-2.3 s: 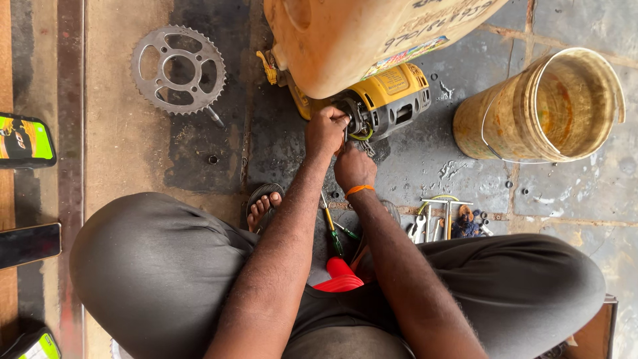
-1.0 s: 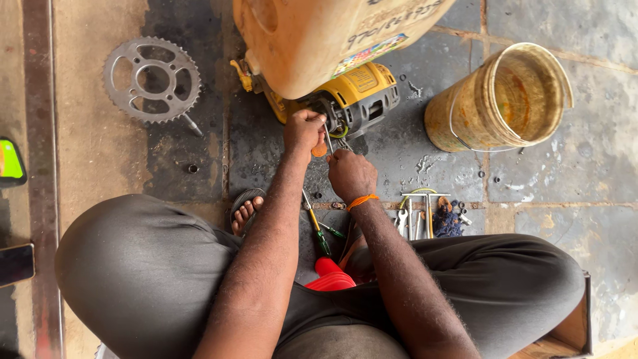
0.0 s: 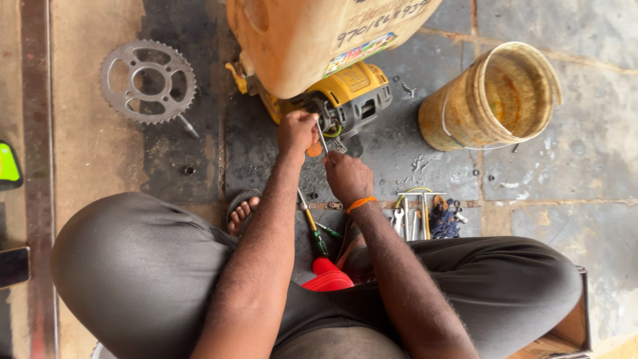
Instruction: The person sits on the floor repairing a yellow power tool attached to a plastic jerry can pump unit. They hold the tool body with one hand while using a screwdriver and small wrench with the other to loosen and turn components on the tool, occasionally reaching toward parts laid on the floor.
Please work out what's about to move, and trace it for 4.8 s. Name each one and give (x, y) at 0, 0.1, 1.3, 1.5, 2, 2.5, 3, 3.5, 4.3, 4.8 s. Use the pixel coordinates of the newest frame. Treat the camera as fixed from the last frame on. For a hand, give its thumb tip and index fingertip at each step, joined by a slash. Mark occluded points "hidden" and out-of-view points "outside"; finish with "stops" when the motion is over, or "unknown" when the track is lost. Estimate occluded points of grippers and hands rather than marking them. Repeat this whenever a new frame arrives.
screwdriver with thin steel shaft: (323, 141) (324, 139) (316, 140) (323, 138) (322, 141) (315, 138) (320, 142) (320, 143) (311, 139) (308, 137)
left hand: (318, 113)/(316, 119) (318, 112)/(316, 119) (312, 117)/(309, 121) (317, 112)/(317, 119) (318, 115)/(316, 120) (317, 120)/(314, 122) (315, 116)/(313, 121) (314, 116)/(310, 122) (305, 122)/(305, 120) (296, 108)/(294, 113)
right hand: (326, 159)/(330, 161) (327, 154)/(330, 155) (320, 159)/(321, 154) (327, 155)/(329, 153) (323, 156)/(328, 158) (313, 151)/(317, 155) (323, 158)/(326, 156) (323, 159)/(328, 160) (321, 159)/(320, 161) (321, 157)/(321, 153)

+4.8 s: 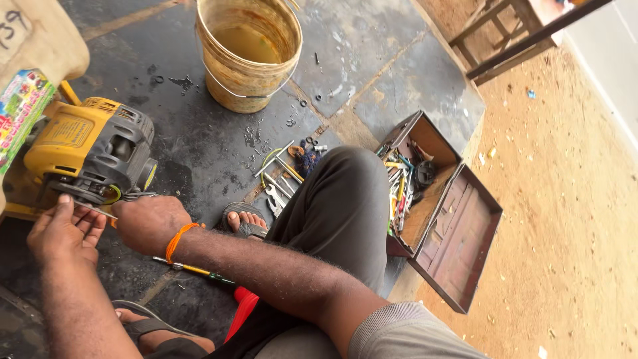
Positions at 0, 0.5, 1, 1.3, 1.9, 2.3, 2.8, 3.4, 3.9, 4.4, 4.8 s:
screwdriver with thin steel shaft: (103, 212) (108, 212) (112, 212) (115, 209) (122, 205) (118, 205) (121, 205) (122, 205) (125, 203) (121, 203) (120, 207)
left hand: (66, 194)/(70, 200) (84, 200)/(80, 201) (86, 196)/(88, 201) (85, 191)/(92, 196) (90, 186)/(97, 195) (94, 188)/(96, 194) (93, 185)/(101, 193) (90, 189)/(97, 195) (93, 185)/(100, 191) (99, 189)/(98, 193) (97, 193)/(98, 198)
right hand: (125, 225)/(125, 218) (137, 224)/(138, 223) (131, 225)/(131, 216) (136, 226)/(133, 215) (139, 221)/(147, 214) (131, 217)/(140, 214) (139, 222)/(142, 214) (135, 220)/(139, 213) (128, 218)/(133, 208) (134, 215)/(144, 213) (135, 222)/(144, 218)

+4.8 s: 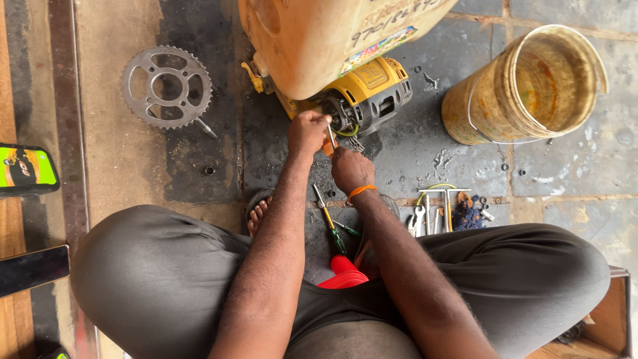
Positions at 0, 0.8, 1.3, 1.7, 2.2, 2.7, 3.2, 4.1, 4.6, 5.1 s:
right hand: (332, 156)/(337, 158) (344, 152)/(350, 150) (339, 154)/(345, 156) (335, 151)/(337, 152) (345, 152)/(348, 152) (342, 152)/(346, 156) (333, 148)/(337, 151) (342, 149)/(345, 153) (333, 144)/(335, 145) (340, 153)/(343, 153)

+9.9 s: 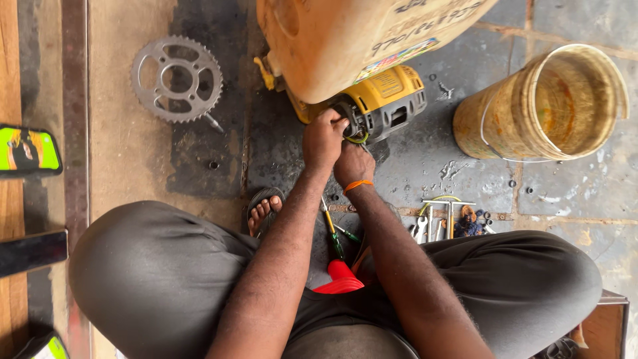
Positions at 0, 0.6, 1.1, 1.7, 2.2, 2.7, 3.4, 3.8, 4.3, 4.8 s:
right hand: (339, 151)/(342, 152) (349, 157)/(354, 162) (353, 155)/(356, 160) (336, 153)/(339, 154) (346, 156)/(351, 163) (352, 151)/(355, 152) (354, 157)/(354, 160) (342, 151)/(342, 152) (339, 158)/(345, 159) (352, 162)/(353, 161)

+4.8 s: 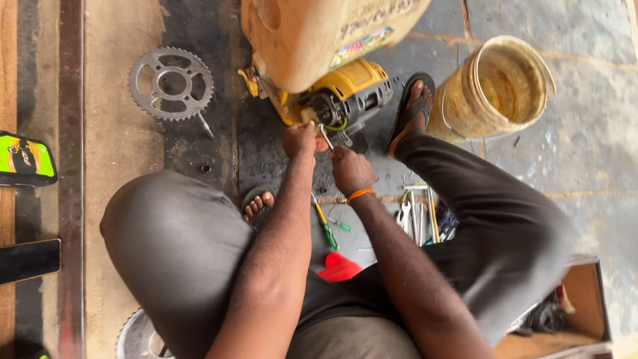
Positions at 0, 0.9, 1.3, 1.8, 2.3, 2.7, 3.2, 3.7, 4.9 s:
right hand: (333, 155)/(334, 155) (332, 143)/(333, 141) (335, 138)/(336, 141) (338, 145)/(340, 146) (325, 152)/(329, 153) (328, 152)/(328, 154) (331, 142)/(333, 146) (331, 152)/(331, 155) (336, 146)/(338, 152)

